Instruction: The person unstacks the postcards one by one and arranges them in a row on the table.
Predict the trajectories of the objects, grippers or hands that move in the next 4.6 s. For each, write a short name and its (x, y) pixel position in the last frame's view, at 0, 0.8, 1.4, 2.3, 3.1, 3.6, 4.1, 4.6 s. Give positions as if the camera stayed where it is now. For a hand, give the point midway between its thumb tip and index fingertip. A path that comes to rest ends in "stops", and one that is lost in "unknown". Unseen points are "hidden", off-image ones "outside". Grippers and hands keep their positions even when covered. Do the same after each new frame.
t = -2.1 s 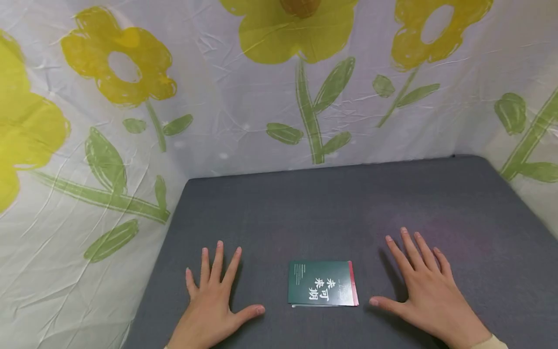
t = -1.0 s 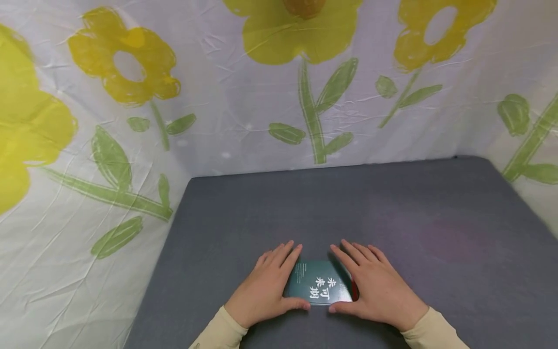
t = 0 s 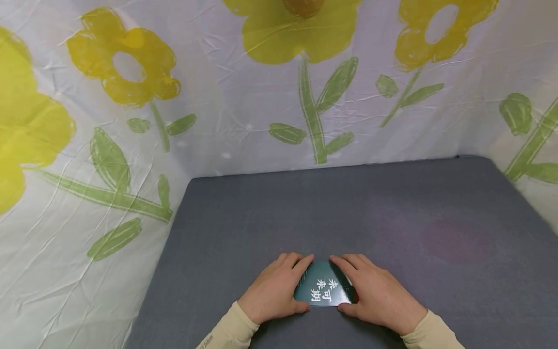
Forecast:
green postcard with large white calligraphy: (322, 283) (286, 270) (229, 245) (213, 235) (207, 236) stops
red postcard with white text: hidden (312, 292) (312, 292) (312, 292) (312, 292) (312, 292) (323, 285) (318, 281)
left hand: (307, 279) (274, 266) (224, 242) (208, 232) (249, 239) (302, 281) (304, 280) (300, 276)
right hand: (329, 280) (294, 265) (243, 241) (226, 232) (294, 243) (328, 279) (330, 281) (326, 278)

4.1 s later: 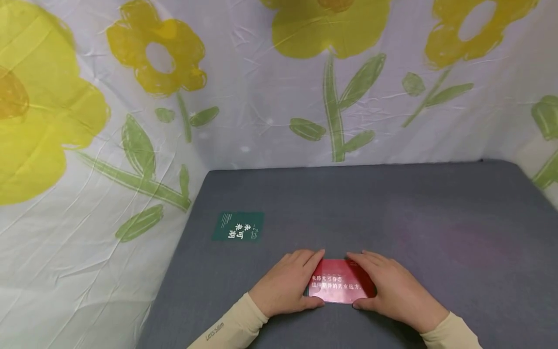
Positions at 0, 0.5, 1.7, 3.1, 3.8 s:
red postcard with white text: (341, 281) (336, 277) (288, 230) (284, 227) (288, 224)
left hand: (319, 275) (315, 272) (272, 226) (269, 224) (309, 252)
right hand: (345, 279) (341, 275) (294, 229) (292, 227) (322, 246)

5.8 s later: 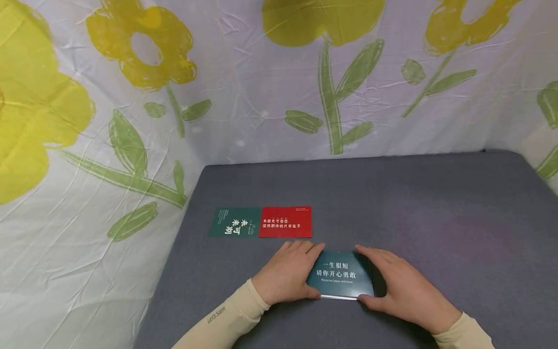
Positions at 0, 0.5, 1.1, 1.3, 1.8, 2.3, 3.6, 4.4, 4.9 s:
green postcard with two lines of white text: (338, 273) (342, 255) (343, 227) (343, 224) (344, 225) (351, 224) stops
pale pink postcard: hidden (341, 279) (341, 279) (341, 279) (341, 279) (341, 279) (341, 277) (343, 276) (370, 259)
left hand: (318, 269) (320, 250) (321, 221) (322, 219) (321, 219) (317, 226) (318, 275) (321, 272) (345, 258)
right hand: (352, 271) (354, 251) (351, 223) (352, 221) (352, 220) (355, 228) (350, 277) (353, 272) (380, 257)

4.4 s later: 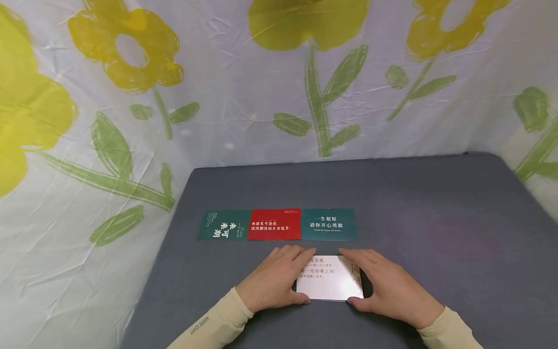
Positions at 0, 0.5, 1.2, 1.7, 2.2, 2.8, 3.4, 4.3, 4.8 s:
pale pink postcard: (329, 277) (356, 260) (388, 231) (389, 228) stops
left hand: (308, 274) (332, 259) (362, 227) (364, 223) (362, 225) (314, 266) (304, 277) stops
right hand: (339, 273) (365, 258) (394, 230) (394, 226) (395, 224) (350, 261) (335, 277) stops

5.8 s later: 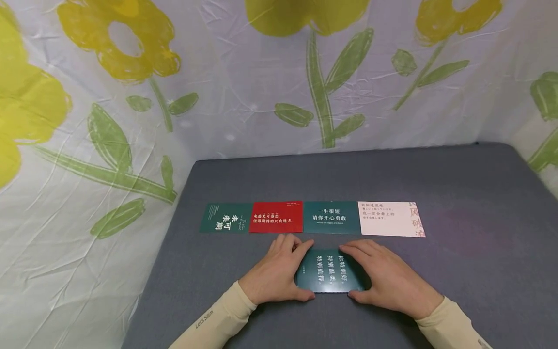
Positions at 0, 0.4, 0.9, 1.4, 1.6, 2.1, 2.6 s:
green postcard with three lines of white text: (330, 270) (333, 269) (373, 252) (422, 226) (437, 224) (452, 221) (452, 221)
left hand: (309, 267) (312, 263) (348, 245) (401, 221) (417, 218) (435, 215) (433, 216)
right hand: (338, 269) (340, 266) (379, 249) (429, 226) (444, 221) (461, 221) (462, 219)

